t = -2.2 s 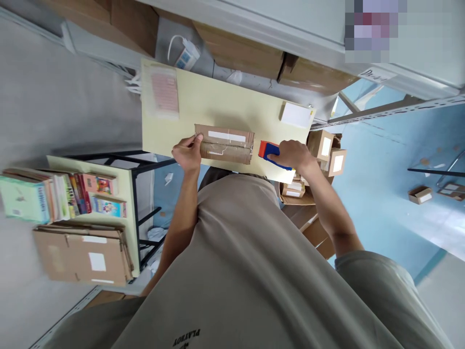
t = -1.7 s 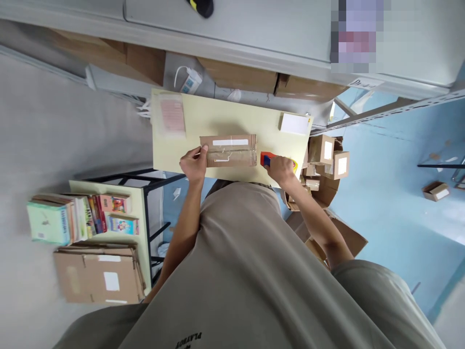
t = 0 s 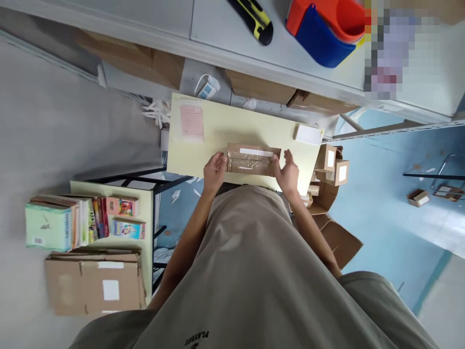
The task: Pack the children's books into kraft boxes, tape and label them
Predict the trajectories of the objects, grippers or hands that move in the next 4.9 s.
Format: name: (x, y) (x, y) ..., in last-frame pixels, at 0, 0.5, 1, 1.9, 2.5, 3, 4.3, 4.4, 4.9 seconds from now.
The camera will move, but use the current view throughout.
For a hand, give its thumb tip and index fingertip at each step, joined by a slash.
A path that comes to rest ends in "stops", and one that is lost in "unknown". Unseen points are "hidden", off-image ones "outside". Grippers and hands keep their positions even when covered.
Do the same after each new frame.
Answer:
small kraft cardboard box: (253, 160) (253, 160) (258, 136) (252, 144) (257, 147) stops
pink book in translucent sleeve: (191, 121) (191, 121) (191, 121) (191, 121) (191, 121) (191, 121) (193, 120) (190, 120) (208, 135)
left hand: (226, 153)/(226, 153) (236, 157)/(227, 169) (234, 145)/(231, 150) unknown
right hand: (276, 155)/(283, 148) (275, 161)/(274, 164) (283, 153)/(281, 148) (277, 147)/(279, 142) (278, 157)/(278, 156) (280, 154)/(279, 155) (198, 127)/(202, 123) (195, 127)/(198, 123) (217, 142)/(225, 139)

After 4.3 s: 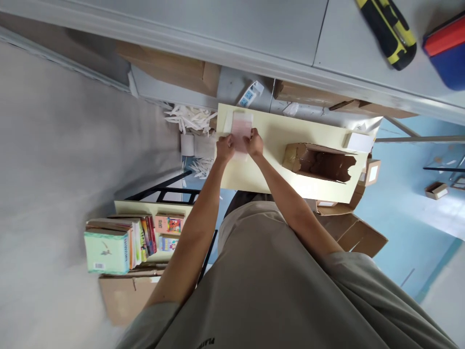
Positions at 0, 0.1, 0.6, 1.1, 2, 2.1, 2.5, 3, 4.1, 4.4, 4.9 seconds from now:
small kraft cardboard box: (320, 162) (320, 162) (320, 162) (320, 162) (320, 162) (320, 162) (320, 162) (315, 160) (310, 162) (311, 160) (308, 164)
pink book in translucent sleeve: (240, 131) (240, 132) (288, 156) (346, 155) (315, 164) stops
right hand: (244, 138)/(246, 132) (242, 138)/(244, 132) (305, 167)/(299, 158) (384, 162)/(385, 136) (336, 163)/(325, 157) (334, 163)/(323, 157) (333, 162)/(321, 159) (335, 172)/(333, 160) (328, 173)/(329, 166) (333, 170)/(341, 152) (333, 174)/(330, 165)

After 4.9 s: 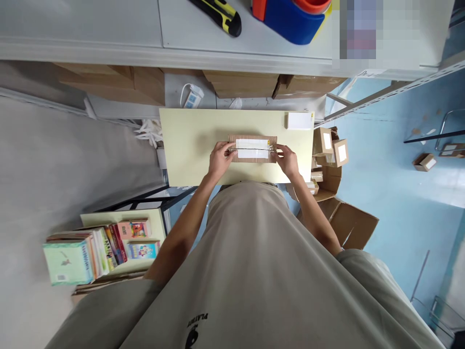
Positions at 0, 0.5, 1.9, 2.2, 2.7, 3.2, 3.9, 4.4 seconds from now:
blue and orange tape dispenser: (291, 18) (291, 18) (292, 14) (252, 118) (232, 147) (221, 165) (225, 170) (239, 152)
left hand: (234, 152)/(236, 144) (235, 149)/(235, 148) (253, 104)/(252, 91) (241, 149)/(242, 146) (222, 169)/(224, 167) (188, 144)/(207, 152) (207, 155)/(213, 160) (221, 145)/(221, 152)
right hand: (274, 154)/(271, 146) (272, 150)/(272, 151) (273, 31)/(287, 11) (242, 138)/(252, 124) (217, 160)/(234, 154) (210, 183)/(229, 173) (209, 177)/(232, 172) (220, 160)/(248, 162)

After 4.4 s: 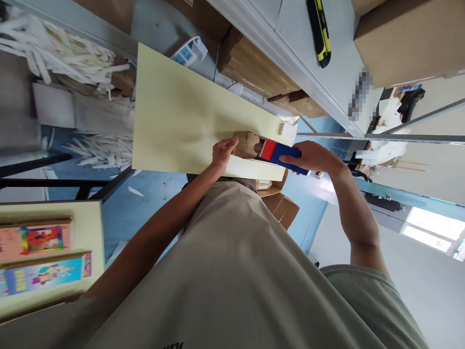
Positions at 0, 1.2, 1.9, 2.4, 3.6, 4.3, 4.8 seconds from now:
small kraft cardboard box: (251, 146) (252, 145) (258, 147) (257, 149) (248, 148) (234, 148) (235, 149)
blue and orange tape dispenser: (283, 155) (277, 153) (273, 157) hidden (299, 159) (285, 157) (282, 157)
left hand: (241, 137)/(236, 143) (256, 161)/(245, 136) (260, 153)/(260, 127) (253, 157)/(254, 131) (248, 146)/(247, 149) (233, 144)/(231, 145) (236, 145)/(236, 147)
right hand: (275, 160)/(292, 166) (269, 156)/(285, 160) (266, 161)/(280, 160) unknown

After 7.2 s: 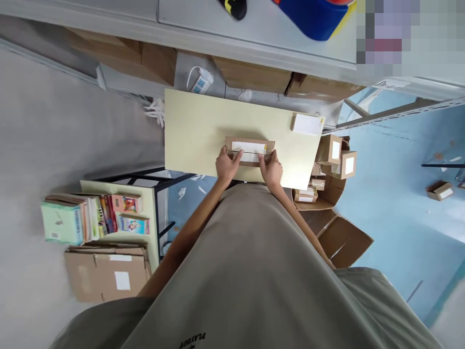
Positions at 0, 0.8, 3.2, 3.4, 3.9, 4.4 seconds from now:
small kraft cardboard box: (249, 151) (259, 129) (254, 139) stops
white shipping label: hidden hidden (289, 118) (285, 118) (285, 116) (273, 119)
left hand: (240, 149)/(235, 151) (234, 146)/(234, 141) (290, 103)/(282, 111) (285, 104)/(280, 109) (284, 101)/(279, 107) (269, 123)/(264, 123)
right hand: (263, 155)/(272, 150) (279, 150)/(279, 150) (298, 107)/(296, 122) (293, 110)/(294, 122) (294, 111)/(292, 123) (292, 107)/(287, 124)

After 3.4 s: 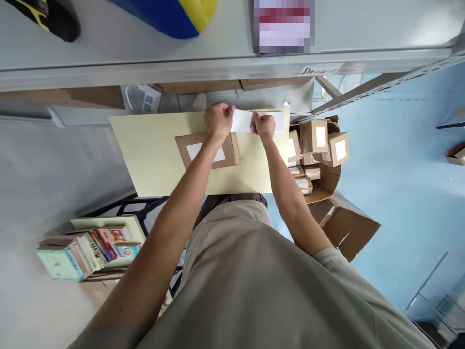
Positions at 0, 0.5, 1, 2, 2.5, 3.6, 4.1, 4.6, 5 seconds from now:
white shipping label: (242, 121) (241, 118) (215, 132) (126, 183) (64, 193) (62, 206) (50, 202) (68, 199) (111, 190)
left hand: (235, 105)/(231, 113) (231, 103)/(228, 111) (194, 149)/(197, 145) (118, 208)/(131, 202) (59, 223)/(82, 214) (70, 213)/(76, 210) unknown
right hand: (250, 109)/(253, 124) (253, 109)/(253, 123) (242, 109)/(244, 128) (106, 194)/(157, 188) (48, 201)/(104, 190) (55, 214)/(72, 215) (43, 212)/(71, 213) (66, 208)/(89, 208) (116, 200)/(127, 203)

